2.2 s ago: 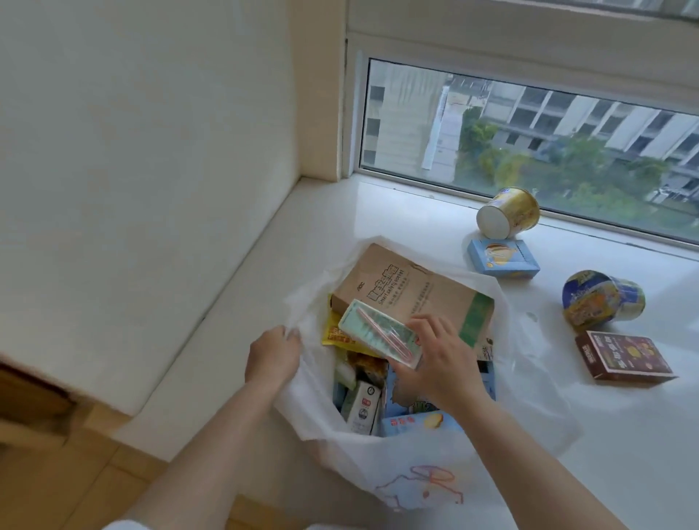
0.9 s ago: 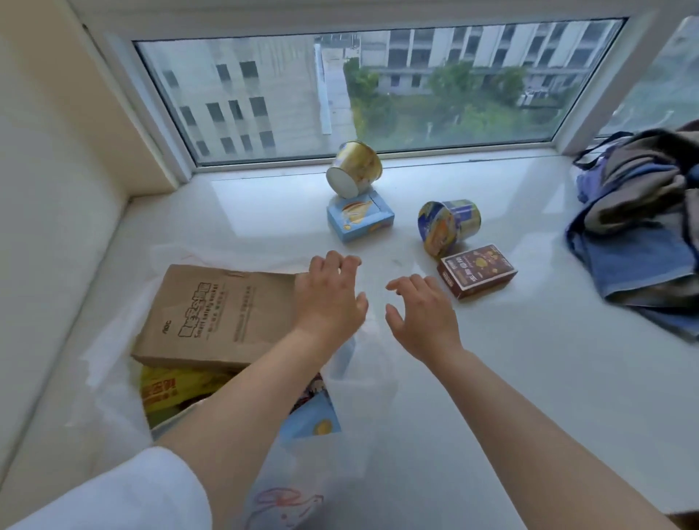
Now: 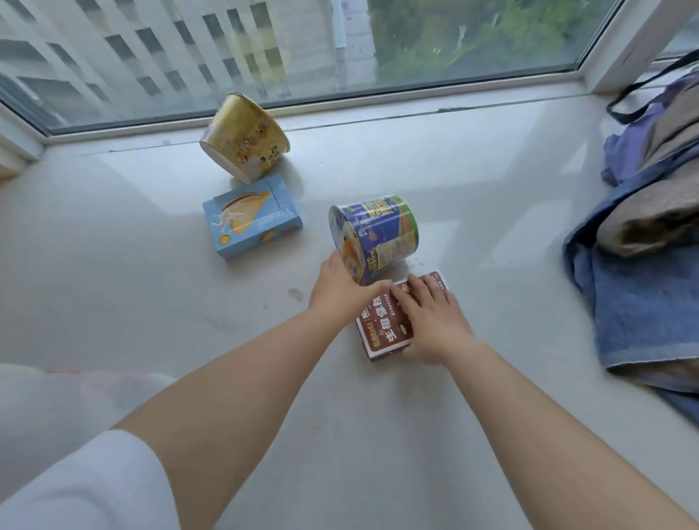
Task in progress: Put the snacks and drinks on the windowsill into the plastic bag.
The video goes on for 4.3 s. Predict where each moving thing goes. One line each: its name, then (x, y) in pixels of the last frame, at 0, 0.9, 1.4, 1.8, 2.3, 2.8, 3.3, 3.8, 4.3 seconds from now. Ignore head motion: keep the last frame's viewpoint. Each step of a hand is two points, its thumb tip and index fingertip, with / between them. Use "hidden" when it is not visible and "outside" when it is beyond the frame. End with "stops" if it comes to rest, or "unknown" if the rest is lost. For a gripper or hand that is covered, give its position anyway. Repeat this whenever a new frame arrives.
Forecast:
blue instant noodle cup: (375, 235) (377, 234) (349, 246) (387, 245) (407, 264) (389, 272) (332, 336) outside hidden
dark red-brown drink box: (400, 317) (458, 268) (408, 286) (462, 310) (475, 282) (463, 279) (406, 345) (216, 450) hidden
left hand: (391, 277)/(343, 248) (367, 232)/(347, 229) (340, 229)/(328, 238) (396, 255)/(385, 222) (391, 250)/(365, 223) (374, 264)/(354, 282) (321, 321)/(318, 345) (63, 422)/(47, 496) unknown
right hand: (391, 343)/(394, 278) (445, 262)/(449, 266) (402, 271)/(392, 291) (448, 297)/(461, 286) (460, 270)/(500, 255) (445, 273)/(490, 253) (390, 333)/(434, 293) (254, 366)/(310, 293) outside

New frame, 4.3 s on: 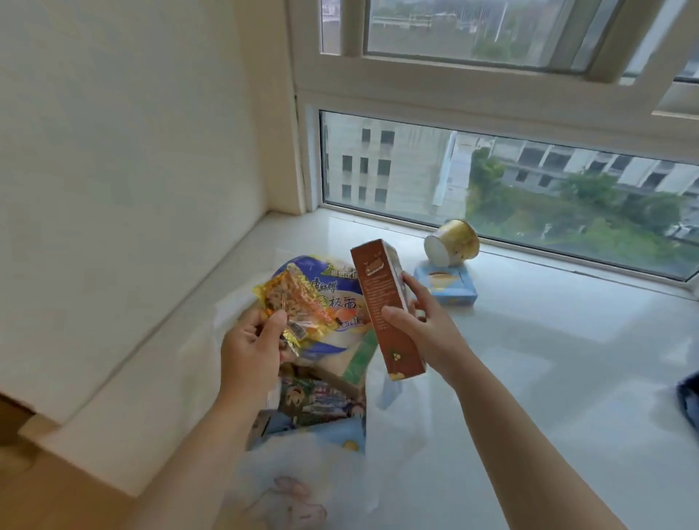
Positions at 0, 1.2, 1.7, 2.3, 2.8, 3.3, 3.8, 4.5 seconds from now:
white plastic bag: (306, 432) (306, 432) (300, 413) (287, 406) (290, 407) (287, 413) (278, 412) (254, 421)
blue instant noodle cup: (315, 308) (266, 354) (182, 381) (182, 381) (182, 381) (210, 363) (209, 352) (212, 380)
dark red-brown drink box: (388, 309) (302, 363) (205, 339) (177, 322) (286, 344) (266, 354) stops
left hand: (275, 310)/(279, 334) (297, 316)/(307, 320) (214, 337)/(220, 343) (200, 315)/(184, 341) (217, 316)/(198, 341) (217, 315)/(203, 341) (209, 312)/(198, 337) (191, 317)/(182, 338)
right hand: (381, 312)/(394, 276) (331, 361)/(370, 330) (271, 345)/(305, 299) (254, 341)/(279, 292) (327, 349)/(353, 310) (249, 385)/(299, 346) (275, 317)/(283, 326) (226, 335)/(231, 324)

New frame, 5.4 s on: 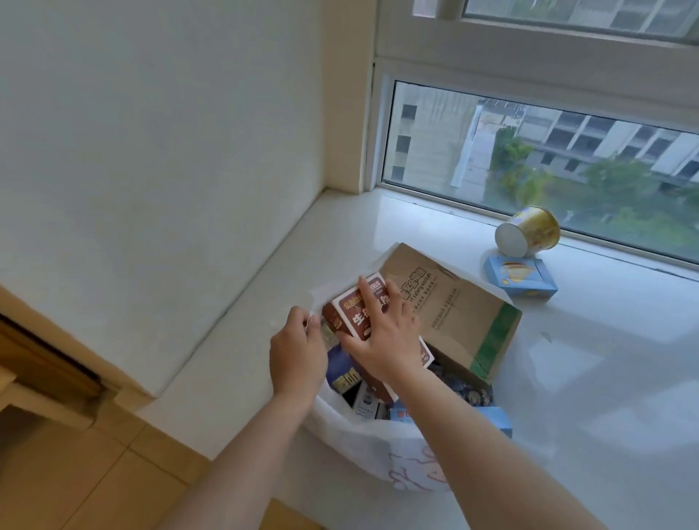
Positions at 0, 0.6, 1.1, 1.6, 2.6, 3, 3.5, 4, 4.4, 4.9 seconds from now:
white plastic bag: (404, 399) (404, 403) (418, 408) (329, 399) stops
dark red-brown drink box: (374, 333) (397, 393) (406, 416) (426, 427) stops
yellow instant noodle cup: (528, 233) (528, 233) (528, 233) (528, 233) (536, 231) (518, 222) (477, 226) (550, 199) (479, 343) (427, 368)
light blue biscuit box: (520, 274) (520, 274) (520, 274) (520, 274) (517, 273) (519, 275) (544, 313) (598, 320) (615, 355) (544, 375)
left hand: (310, 311)/(312, 330) (309, 305)/(311, 323) (347, 303)/(342, 306) (510, 258)/(503, 251) (519, 245)/(557, 215) (519, 237)/(527, 198) (478, 237)/(456, 197) (543, 225)/(486, 156) (469, 371)/(449, 284) (416, 423)/(432, 328)
right hand: (339, 330)/(361, 274) (394, 410)/(398, 331) (403, 378)/(395, 368) (520, 281)/(511, 288) (515, 294)/(499, 259) (506, 291)/(501, 258) (524, 314)/(530, 290) (572, 312)/(594, 278) (603, 344)/(601, 305) (535, 365)/(538, 330)

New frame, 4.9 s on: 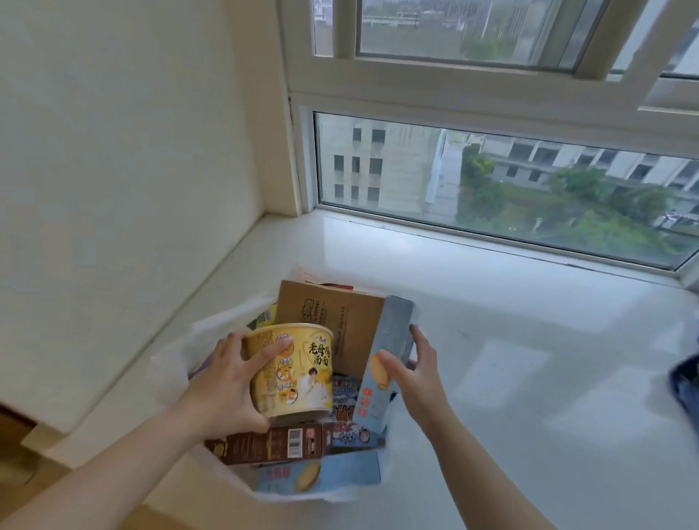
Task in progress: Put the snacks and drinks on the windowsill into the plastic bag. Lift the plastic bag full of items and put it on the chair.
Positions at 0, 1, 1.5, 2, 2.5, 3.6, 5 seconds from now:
white plastic bag: (284, 404) (286, 389) (303, 384) (298, 390) (299, 383) (303, 382) (304, 366)
dark red-brown drink box: (268, 444) (268, 444) (268, 444) (268, 444) (268, 444) (268, 444) (293, 372)
yellow instant noodle cup: (289, 369) (271, 356) (279, 347) (289, 350) (309, 344) (305, 359) (292, 321)
light blue biscuit box: (386, 364) (357, 373) (360, 359) (367, 378) (376, 385) (362, 388) (374, 339)
left hand: (278, 423)/(290, 331) (357, 351)/(331, 306) (357, 329)/(334, 299) (386, 345)/(367, 318) (405, 343)/(391, 326) (203, 354)/(199, 364) (243, 197)/(258, 206)
right hand: (377, 355)/(392, 324) (403, 363)/(411, 363) (436, 335)/(435, 354) (432, 345)/(438, 362) (438, 289)/(428, 295) (327, 285)/(334, 267) (432, 232)/(424, 239)

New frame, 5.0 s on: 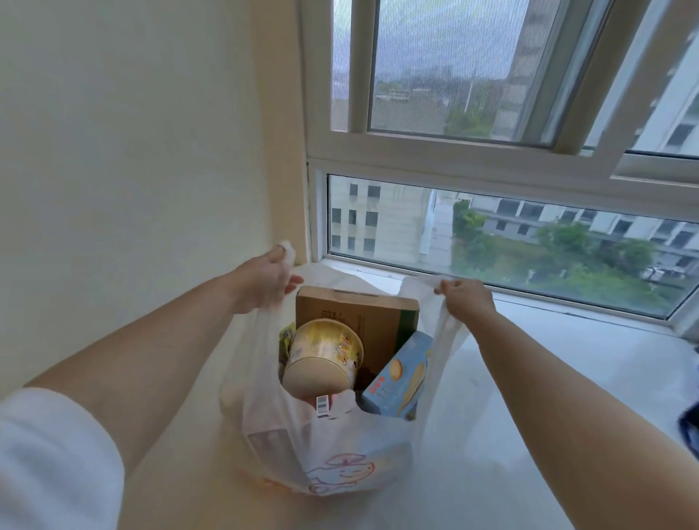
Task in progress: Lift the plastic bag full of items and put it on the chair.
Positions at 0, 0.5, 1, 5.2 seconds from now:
white plastic bag: (333, 404) (330, 420) (313, 523) outside
blue instant noodle cup: hidden (260, 394) outside hidden
dark red-brown drink box: (331, 405) (312, 429) outside outside
yellow instant noodle cup: (323, 360) (318, 371) (272, 473) outside
light blue biscuit box: (399, 377) (389, 388) (397, 480) outside
right hand: (446, 280)/(438, 286) (414, 269)/(411, 278) (368, 217)/(359, 229) outside

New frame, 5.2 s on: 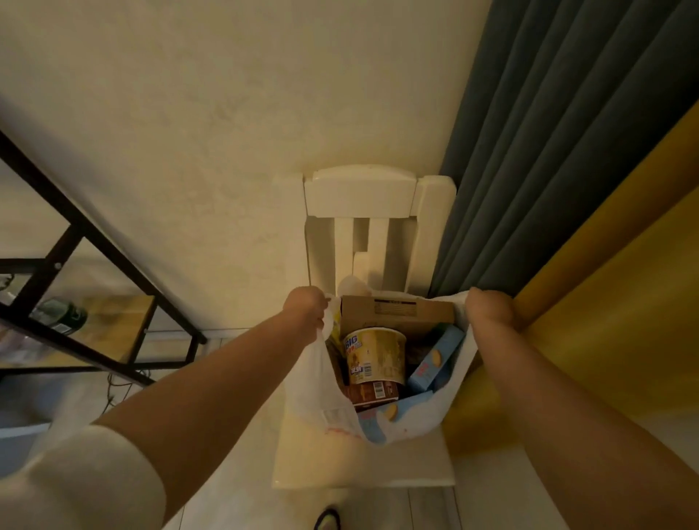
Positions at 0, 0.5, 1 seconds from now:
white plastic bag: (382, 377) (377, 385) (378, 402)
dark red-brown drink box: (371, 392) (371, 426) (364, 449)
yellow instant noodle cup: (375, 356) (377, 385) (379, 393)
light blue biscuit box: (435, 358) (430, 395) (428, 410)
right hand: (472, 295)/(478, 305) (462, 323)/(459, 335) (461, 344)/(460, 354)

